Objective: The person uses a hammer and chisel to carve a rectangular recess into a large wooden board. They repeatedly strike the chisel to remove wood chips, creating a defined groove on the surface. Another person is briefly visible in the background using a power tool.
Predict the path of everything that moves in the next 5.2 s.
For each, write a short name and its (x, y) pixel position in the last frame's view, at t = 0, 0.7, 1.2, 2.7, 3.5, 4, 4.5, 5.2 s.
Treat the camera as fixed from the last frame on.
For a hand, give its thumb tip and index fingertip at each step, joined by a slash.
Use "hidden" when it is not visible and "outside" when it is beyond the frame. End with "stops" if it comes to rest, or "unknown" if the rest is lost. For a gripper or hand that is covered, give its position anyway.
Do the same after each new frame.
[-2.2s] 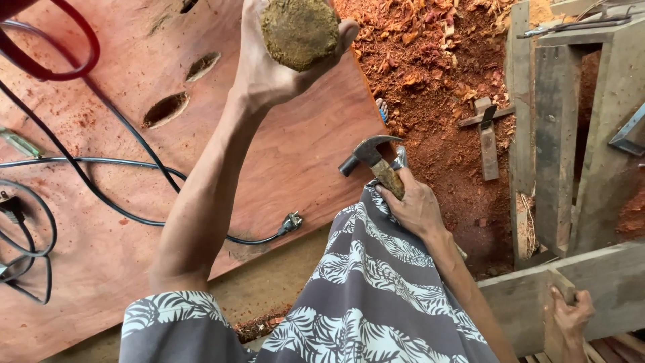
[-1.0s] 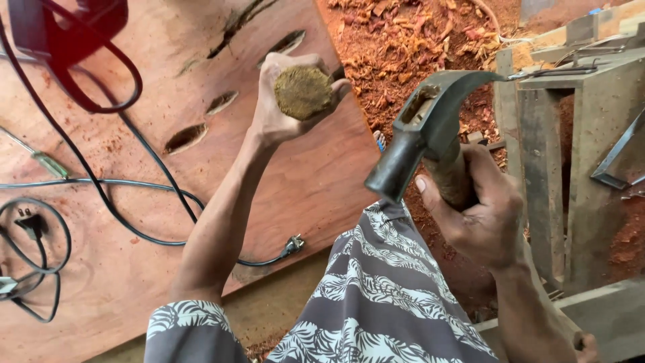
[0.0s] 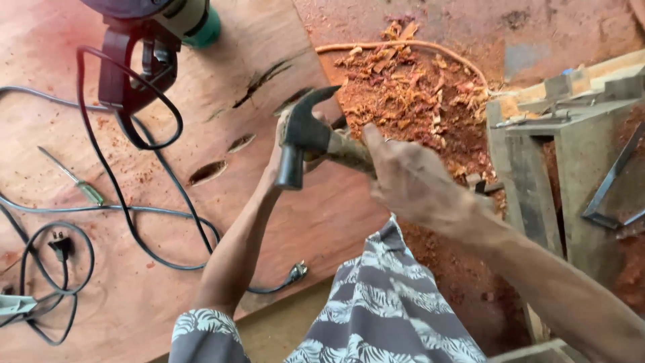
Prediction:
claw hammer with wooden handle: (338, 146) (457, 187) (450, 194) outside outside outside outside outside
wide chisel with wooden handle: (308, 135) (323, 130) (328, 137) (374, 135) outside outside outside (226, 209)
green and black electric router: (151, 25) (151, 25) (151, 25) (151, 25) (151, 25) outside outside outside
black power cord with plug: (166, 262) (166, 262) (166, 262) (166, 262) (166, 262) (166, 262) (166, 262) (157, 251)
left hand: (334, 111)/(328, 128) (356, 135)/(338, 145) (351, 139)/(325, 144) (344, 103)/(320, 126) outside outside outside (181, 208)/(173, 234)
right hand: (381, 165)/(370, 138) (438, 204)/(441, 194) (434, 206)/(436, 200) outside outside outside outside outside

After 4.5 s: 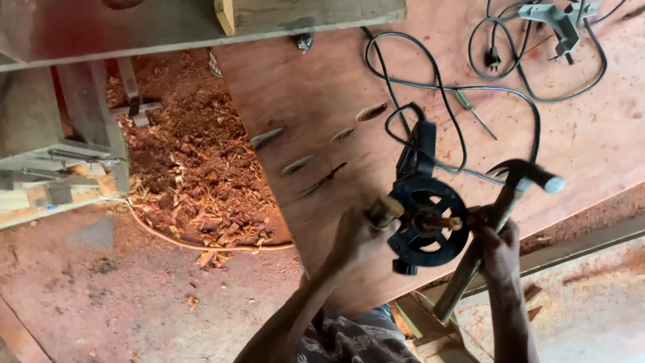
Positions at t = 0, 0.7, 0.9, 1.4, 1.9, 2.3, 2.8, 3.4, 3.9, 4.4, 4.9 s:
claw hammer with wooden handle: (501, 214) (581, 173) (589, 169) (593, 166) (584, 206) (543, 301) (400, 218) (388, 214) (390, 219) stops
wide chisel with wooden handle: (379, 215) (358, 77) (347, 78) (376, 184) (307, 202) (315, 148) (297, 203) (273, 321) (211, 177) (245, 132) (248, 126)
green and black electric router: (425, 217) (506, 171) (509, 172) (507, 173) (513, 176) (509, 172) stops
black power cord with plug: (393, 81) (410, 41) (401, 45) (389, 83) (389, 83) (390, 78) (398, 72) stops
left hand: (396, 220)/(369, 227) (395, 80)/(404, 57) (380, 84)/(380, 83) (410, 179)/(414, 170) (326, 166)/(328, 173) (353, 107)/(347, 94) (334, 170)/(333, 166) (280, 287)/(272, 288) (244, 162)/(239, 164) (262, 108)/(261, 120) (264, 102)/(262, 119)
right hand: (467, 218)/(476, 214) (552, 179)/(551, 178) (556, 175)/(557, 180) (555, 174)/(557, 178) (569, 192)/(566, 190) (569, 285)/(571, 285) (393, 233)/(409, 243) (383, 224)/(397, 225) (384, 230)/(399, 233) stops

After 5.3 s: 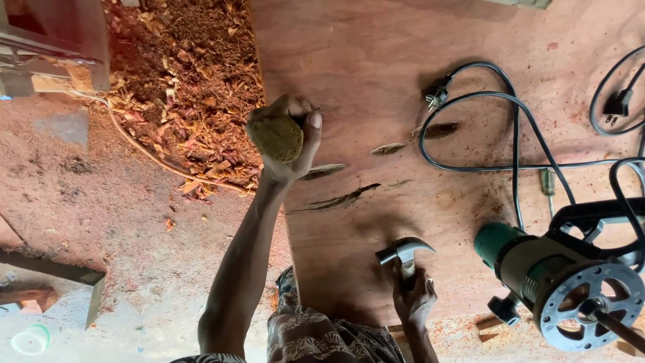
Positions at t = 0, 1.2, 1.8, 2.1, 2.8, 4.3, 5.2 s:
claw hammer with wooden handle: (407, 262) (407, 261) (416, 190) (373, 157) (405, 148) (387, 168) (362, 269)
wide chisel with wooden handle: (278, 136) (301, 142) (311, 128) hidden hidden hidden (344, 103)
left hand: (322, 111)/(310, 130) (339, 116)/(319, 138) (343, 114)/(330, 129) (357, 103)/(339, 111) (336, 92)/(305, 76) (295, 111)/(323, 101) (362, 151)/(333, 115)
right hand: (394, 266)/(408, 276) (395, 267)/(408, 275) (410, 215)/(429, 216) (413, 177)/(407, 137) (440, 180)/(436, 163) (435, 193)/(433, 146) (347, 277)/(363, 289)

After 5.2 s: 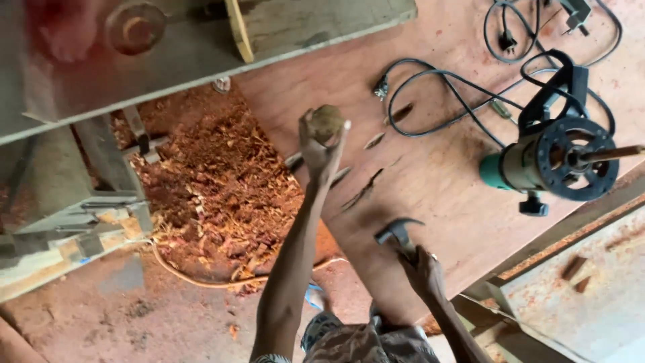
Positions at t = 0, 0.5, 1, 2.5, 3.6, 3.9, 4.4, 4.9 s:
claw hammer with wooden handle: (403, 242) (398, 245) (401, 248) (392, 195) (301, 283) (262, 263) (206, 249) (218, 245)
wide chisel with wooden handle: (324, 125) (332, 122) (332, 122) (279, 123) (276, 192) (272, 179) (276, 183) (277, 183)
left hand: (346, 134)/(317, 123) (286, 304)/(269, 291) unknown
right hand: (395, 254)/(414, 259) (389, 258)/(406, 263) (390, 259)/(406, 265) (370, 206)/(379, 210) (284, 272)/(272, 288) (253, 250)/(238, 277) (241, 214)/(224, 231) (242, 217)/(221, 221)

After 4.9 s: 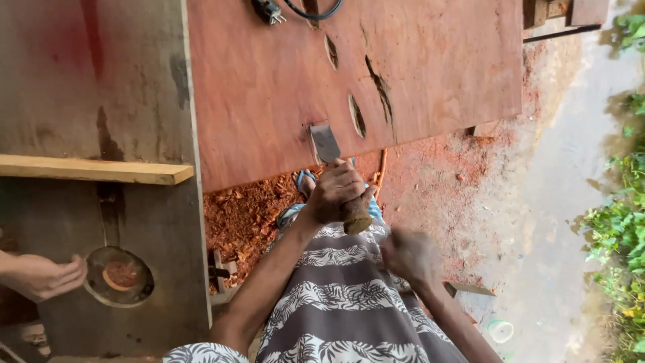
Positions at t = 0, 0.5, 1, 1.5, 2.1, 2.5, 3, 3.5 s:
claw hammer with wooden handle: (407, 265) (390, 249) (386, 254) (387, 250) (396, 262) (380, 227) (419, 313) (393, 247)
wide chisel with wooden handle: (342, 182) (332, 175) (343, 189) (344, 184) (341, 180) (343, 178) (341, 181) (309, 181)
left hand: (377, 186)/(361, 194) (356, 168)/(344, 180) (372, 189)/(358, 199) (368, 177)/(360, 189) (368, 176)/(359, 184) (368, 178)/(359, 187) (366, 188)/(360, 198) (341, 170)/(332, 185)
right hand: (394, 239)/(392, 260) (384, 261)/(389, 266) (383, 255)/(379, 249) (379, 248)/(380, 244) (385, 245)/(393, 258) (387, 253)/(397, 249) (388, 255)/(398, 266) (382, 258)/(387, 262)

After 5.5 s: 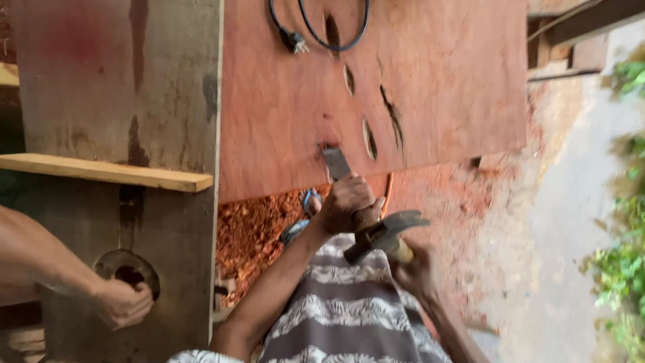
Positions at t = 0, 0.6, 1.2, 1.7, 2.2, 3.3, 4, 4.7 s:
claw hammer with wooden handle: (389, 240) (391, 240) (412, 272) (410, 269) (411, 268) (450, 336) (404, 261) (408, 259)
wide chisel with wooden handle: (351, 192) (353, 184) (357, 207) (358, 201) (360, 200) (358, 201) (331, 180) (358, 203)
left hand: (384, 198)/(371, 211) (379, 203)/(360, 187) (386, 211)/(371, 220) (387, 204)/(371, 213) (389, 205)/(372, 213) (387, 200)/(374, 211) (354, 155)/(346, 171) (387, 205)/(375, 213)
right hand: (399, 262)/(399, 261) (392, 259)/(395, 268) (399, 276)/(408, 293) (395, 273)/(406, 287) (398, 269)/(407, 284) (415, 271)/(412, 302) (400, 274)/(407, 288) (401, 273)/(405, 284)

